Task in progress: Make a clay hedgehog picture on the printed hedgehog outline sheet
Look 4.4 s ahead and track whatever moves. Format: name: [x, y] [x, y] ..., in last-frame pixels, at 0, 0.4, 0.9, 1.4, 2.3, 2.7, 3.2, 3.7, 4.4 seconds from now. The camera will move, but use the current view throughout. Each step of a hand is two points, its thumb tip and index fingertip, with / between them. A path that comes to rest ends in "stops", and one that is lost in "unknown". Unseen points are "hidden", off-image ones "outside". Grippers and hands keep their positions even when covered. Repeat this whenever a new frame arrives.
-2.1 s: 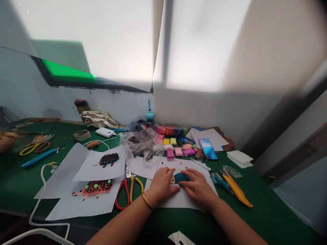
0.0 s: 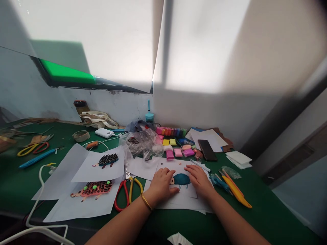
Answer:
left hand: [179, 191]/[176, 172] [185, 188]/[180, 175] [187, 192]/[183, 173] [187, 192]/[183, 174] [181, 193]/[178, 170] stops
right hand: [190, 175]/[183, 170] [190, 178]/[183, 174] [192, 176]/[186, 173] [191, 177]/[184, 172] [194, 179]/[188, 177] [193, 184]/[186, 180] [191, 186]/[184, 184] [193, 185]/[186, 183] [193, 185]/[187, 181]

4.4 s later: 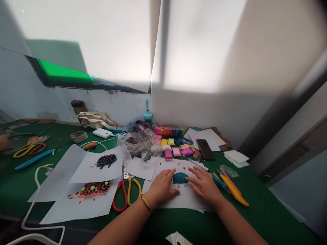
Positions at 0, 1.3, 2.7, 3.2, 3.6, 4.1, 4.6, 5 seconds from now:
right hand: [192, 185]/[185, 180] [189, 185]/[183, 179] [194, 180]/[188, 178] [194, 182]/[188, 181] [192, 185]/[186, 182] [195, 181]/[189, 180] [194, 180]/[188, 177] [193, 181]/[187, 172]

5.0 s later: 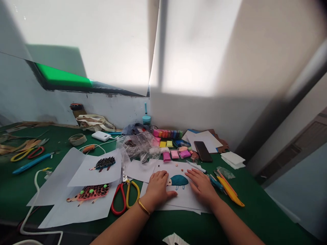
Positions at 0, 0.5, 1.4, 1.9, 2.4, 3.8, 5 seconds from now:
left hand: [177, 195]/[170, 175] [177, 195]/[172, 177] [177, 195]/[173, 179] [176, 195]/[172, 176] [176, 194]/[171, 175] [177, 195]/[179, 180] [177, 195]/[182, 186]
right hand: [191, 183]/[184, 174] [184, 188]/[177, 180] [179, 182]/[173, 176] [179, 190]/[172, 185] [178, 189]/[172, 184] [185, 182]/[177, 174] [189, 189]/[182, 186]

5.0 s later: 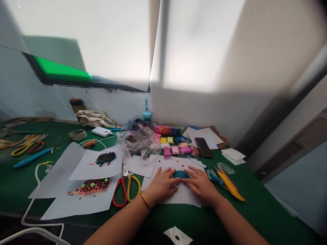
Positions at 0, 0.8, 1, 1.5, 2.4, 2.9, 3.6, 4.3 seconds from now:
left hand: [177, 189]/[182, 180] [178, 189]/[183, 181] [178, 189]/[183, 181] [178, 189]/[183, 181] [176, 189]/[174, 166] [173, 184]/[173, 166] stops
right hand: [189, 184]/[182, 181] [192, 183]/[184, 180] [191, 184]/[183, 179] [190, 182]/[183, 175] [180, 183]/[174, 176] [178, 180]/[172, 172] [180, 180]/[177, 169] [184, 181]/[179, 174]

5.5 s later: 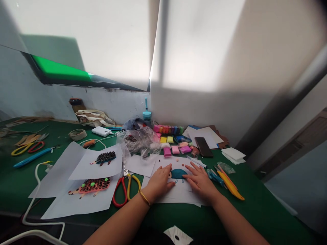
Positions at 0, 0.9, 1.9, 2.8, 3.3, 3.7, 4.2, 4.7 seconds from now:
left hand: [173, 184]/[173, 166] [173, 184]/[174, 166] [174, 184]/[174, 165] [174, 183]/[171, 164] [174, 182]/[171, 164] [160, 163]/[161, 161] [158, 162]/[159, 160] [154, 160]/[155, 158]
right hand: [187, 180]/[182, 177] [186, 180]/[180, 175] [191, 176]/[186, 176] [185, 184]/[178, 178] [190, 173]/[185, 168] [186, 164]/[186, 167] [178, 160]/[178, 160] [183, 159]/[182, 159]

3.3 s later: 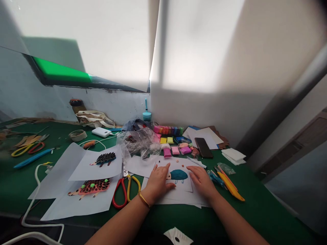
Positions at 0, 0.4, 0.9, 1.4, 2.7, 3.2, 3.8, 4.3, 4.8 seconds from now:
left hand: [174, 183]/[172, 165] [160, 164]/[162, 162] [158, 163]/[159, 161] [154, 161]/[155, 158] [184, 195]/[181, 187] [175, 199]/[176, 195] [178, 197]/[180, 191] [175, 194]/[176, 195] [174, 194]/[174, 196]
right hand: [190, 173]/[185, 168] [186, 165]/[186, 168] [179, 161]/[178, 160] [184, 160]/[182, 160] [177, 187]/[179, 191] [184, 185]/[183, 189] [177, 189]/[179, 199] [189, 186]/[185, 186] [183, 185]/[176, 176]

